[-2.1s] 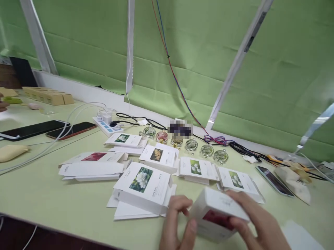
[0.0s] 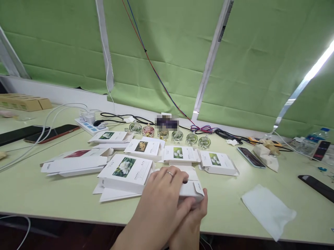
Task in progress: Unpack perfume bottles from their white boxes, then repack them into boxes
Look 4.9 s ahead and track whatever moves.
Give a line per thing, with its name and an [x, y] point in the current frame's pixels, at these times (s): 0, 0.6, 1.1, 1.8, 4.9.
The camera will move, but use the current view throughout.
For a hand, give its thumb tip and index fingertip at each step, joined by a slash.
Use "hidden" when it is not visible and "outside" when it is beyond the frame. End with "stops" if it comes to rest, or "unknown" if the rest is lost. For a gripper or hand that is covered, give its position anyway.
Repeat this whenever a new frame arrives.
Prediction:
white box with pink rose picture: [189, 186] [192, 190] [188, 194] [206, 196] [224, 195]
pink glass perfume bottle: hidden hidden [180, 195] [191, 187] [181, 186]
gold perfume cap: hidden hidden [177, 194] [177, 184] [186, 175]
left hand: [186, 196]/[188, 183] [183, 200]/[184, 193] [174, 190]/[182, 197] [182, 190]/[187, 181] unknown
right hand: [169, 205]/[202, 192] [168, 204]/[207, 200] [175, 208]/[203, 192] [220, 206]/[212, 176] unknown

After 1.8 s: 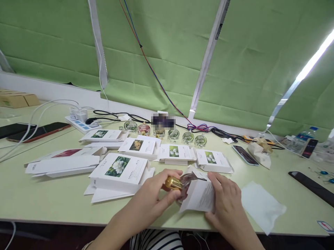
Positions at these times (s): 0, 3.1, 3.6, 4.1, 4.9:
white box with pink rose picture: [201, 194] [219, 194] stops
pink glass perfume bottle: [187, 186] [177, 185] [174, 185] [209, 176] [220, 200]
gold perfume cap: [173, 183] [182, 174] [178, 172] [224, 172] [238, 192]
white cardboard insert: hidden hidden hidden [173, 212] [177, 192]

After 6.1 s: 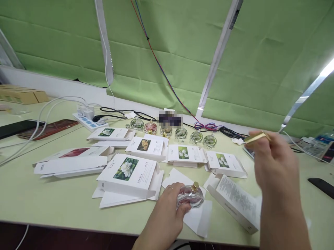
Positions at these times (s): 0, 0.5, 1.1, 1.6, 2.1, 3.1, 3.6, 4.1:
pink glass perfume bottle: [190, 197] [193, 196] [191, 199] [194, 204] [199, 208] [195, 201] [233, 138] [221, 145]
gold perfume cap: [256, 140] [232, 146] [217, 150] stops
left hand: [184, 205]/[189, 192] [185, 207]/[189, 195] [183, 209]/[189, 198] [183, 210]/[187, 199] [184, 211]/[188, 198] [186, 209]/[188, 194] [182, 211]/[187, 187] [180, 210]/[188, 193]
right hand: [247, 140]/[241, 137] [217, 146]/[218, 146] [190, 188]/[196, 192] [189, 187]/[195, 193] [228, 136]/[230, 139] [198, 209]/[184, 192] [232, 138]/[234, 134] [221, 142]/[224, 141]

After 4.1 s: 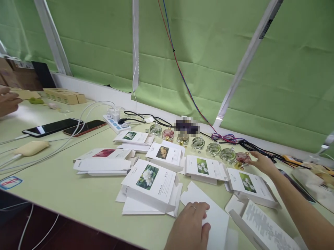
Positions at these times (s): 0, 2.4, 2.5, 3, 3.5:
white box with pink rose picture: [259, 224] hidden hidden hidden [210, 217]

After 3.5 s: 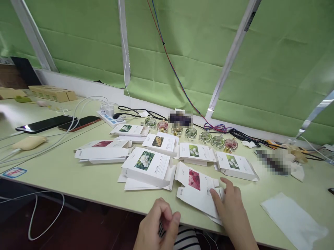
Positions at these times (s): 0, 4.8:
white box with pink rose picture: [198, 189] [202, 181]

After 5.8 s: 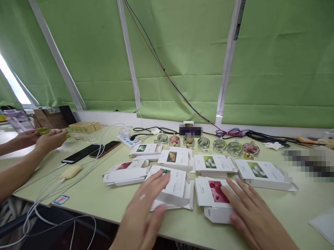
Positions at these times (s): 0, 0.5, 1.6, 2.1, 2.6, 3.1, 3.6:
left hand: [164, 195]/[167, 173] [183, 198]/[179, 177] [128, 185]/[130, 189] [135, 191]/[131, 185] [135, 185]/[133, 182] [147, 189]/[148, 173] [206, 205]/[219, 200]
right hand: [231, 214]/[222, 191] [224, 217]/[215, 195] [221, 207]/[214, 191] [159, 216]/[154, 193] [149, 200]/[153, 183] [230, 192]/[224, 175] [225, 209]/[220, 192]

